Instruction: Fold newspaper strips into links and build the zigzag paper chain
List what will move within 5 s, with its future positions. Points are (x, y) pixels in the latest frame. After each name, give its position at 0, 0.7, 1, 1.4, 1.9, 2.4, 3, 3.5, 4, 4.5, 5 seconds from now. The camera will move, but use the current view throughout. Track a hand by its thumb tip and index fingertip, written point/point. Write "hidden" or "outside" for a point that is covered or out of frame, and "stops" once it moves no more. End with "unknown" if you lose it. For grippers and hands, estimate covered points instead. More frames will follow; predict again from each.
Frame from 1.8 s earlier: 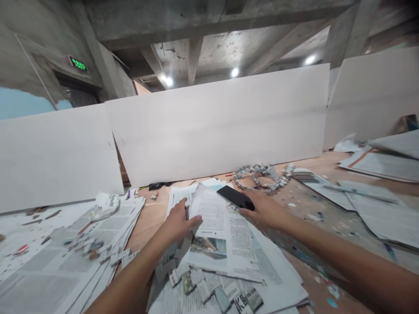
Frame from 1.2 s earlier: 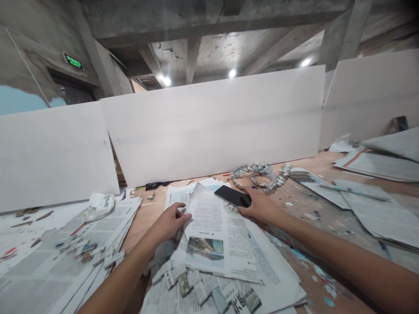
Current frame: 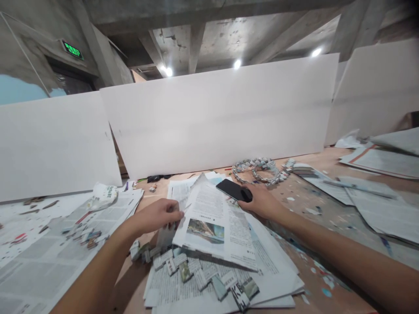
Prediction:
black smartphone: (234, 190) (231, 191) (235, 188) (237, 186) (240, 188) (224, 191) (224, 197) (220, 194) (215, 189) stops
newspaper sheet with a photo: (216, 223) (219, 222) (211, 224) (210, 223) (210, 226) (203, 208) (184, 196) (213, 215) (240, 229) (239, 226) (239, 223)
left hand: (187, 212)/(176, 220) (191, 210)/(190, 210) (181, 207)/(180, 207) (182, 205)/(181, 206) (184, 211)/(184, 210) (180, 201)/(179, 200) (165, 188)/(167, 189) (187, 197)/(189, 198) (194, 204)/(199, 205) (197, 204)/(196, 212) (201, 204)/(198, 195)
right hand: (239, 197)/(240, 190) (234, 197)/(236, 190) (239, 197)/(242, 186) (241, 195)/(244, 187) (243, 197)/(247, 188) (230, 202)/(233, 192) (227, 205)/(226, 195) (241, 181)/(226, 188) (242, 187)/(248, 165) unknown

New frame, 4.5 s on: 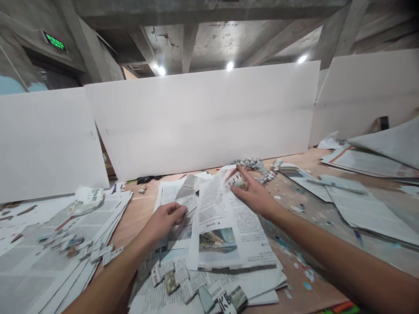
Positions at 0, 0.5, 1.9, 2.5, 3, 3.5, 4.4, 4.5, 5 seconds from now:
newspaper sheet with a photo: (229, 226) (228, 223) (217, 219) (207, 239) (207, 225) (200, 236) (206, 240) stops
left hand: (187, 206)/(186, 213) (191, 206)/(188, 196) (180, 205)/(182, 205) (194, 215)/(196, 210) (194, 203)/(198, 199) (190, 195)/(190, 198) (194, 199)/(197, 198) (191, 197)/(195, 196) (184, 192)/(186, 203)

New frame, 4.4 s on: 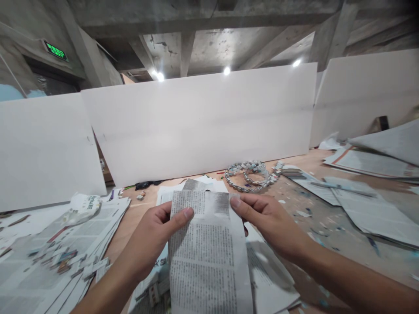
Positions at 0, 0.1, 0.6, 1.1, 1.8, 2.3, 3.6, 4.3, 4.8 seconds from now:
black smartphone: (203, 199) (203, 199) (203, 199) (203, 199) (203, 199) (203, 199) (203, 199) (203, 199) (215, 202)
newspaper sheet with a photo: (209, 255) (209, 254) (211, 254) (212, 257) (232, 218) (235, 206) (218, 248) (241, 232) (244, 250)
left hand: (194, 207)/(198, 206) (191, 205)/(196, 203) (184, 200)/(186, 212) (180, 196)/(185, 199) (192, 210)/(196, 218) (212, 234)/(209, 248) (199, 233)/(189, 206) (204, 217)/(211, 212) (211, 206)/(214, 198)
right hand: (229, 198)/(241, 222) (229, 199)/(241, 222) (232, 195)/(243, 219) (235, 199)/(248, 220) (241, 182)/(248, 192) (245, 178)/(248, 184) (224, 208)/(227, 215) (237, 194)/(245, 200) (237, 205)/(246, 211)

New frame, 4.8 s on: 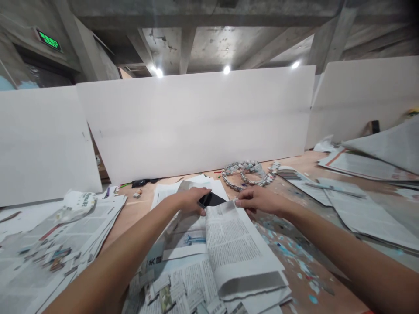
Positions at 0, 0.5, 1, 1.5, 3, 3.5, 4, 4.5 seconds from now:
black smartphone: (212, 201) (208, 198) (186, 191) stops
newspaper sheet with a photo: (239, 249) (231, 257) (216, 249) stops
left hand: (207, 205)/(210, 196) (196, 198)/(196, 191) (204, 228)/(217, 220) (222, 264)/(226, 233) (245, 274)/(250, 272) (248, 273)/(247, 275) (245, 273)/(232, 222) (245, 274)/(228, 221)
right hand: (233, 204)/(242, 210) (222, 215)/(227, 221) (220, 207)/(220, 207) (222, 211)/(223, 215) (221, 211)/(223, 212) (221, 212)/(223, 212) (221, 209)/(221, 207) (223, 203)/(223, 201)

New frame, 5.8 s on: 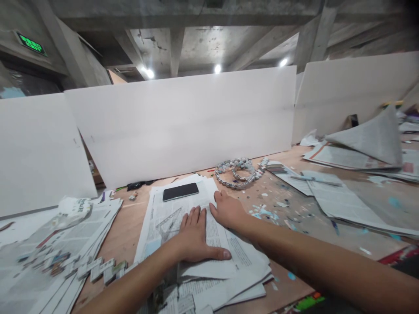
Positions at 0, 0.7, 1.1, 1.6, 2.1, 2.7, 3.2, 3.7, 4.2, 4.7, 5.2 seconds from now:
left hand: (232, 258)/(203, 208) (210, 233)/(197, 210) (191, 236)/(191, 215) (187, 270)/(183, 212) (184, 273)/(184, 209) (183, 274)/(182, 209) (184, 270)/(181, 216) (183, 275)/(181, 224) (174, 282)/(184, 261) outside/(181, 298) (175, 270)/(186, 256)

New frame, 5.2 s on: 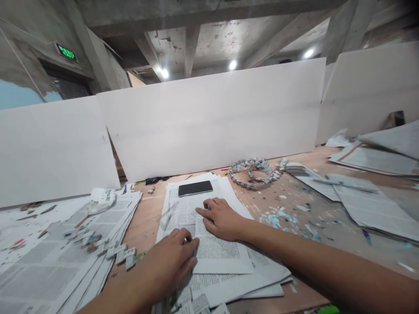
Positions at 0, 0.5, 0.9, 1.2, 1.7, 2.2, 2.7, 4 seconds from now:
newspaper sheet with a photo: (221, 238) (221, 238) (221, 238) (220, 237) (221, 238) (219, 236) (219, 237) (214, 244)
left hand: (192, 259)/(202, 248) (197, 225)/(197, 217) (197, 222)/(197, 212) (181, 236)/(197, 226) (173, 304)/(194, 279) (176, 291)/(194, 291) (199, 225)/(193, 229) (200, 211)/(201, 219)
right hand: (204, 220)/(196, 211) (204, 220)/(199, 210) (204, 220)/(199, 209) (204, 220)/(199, 209) (204, 220)/(199, 210) (218, 202)/(216, 194) (222, 192)/(220, 187) (211, 205)/(209, 208)

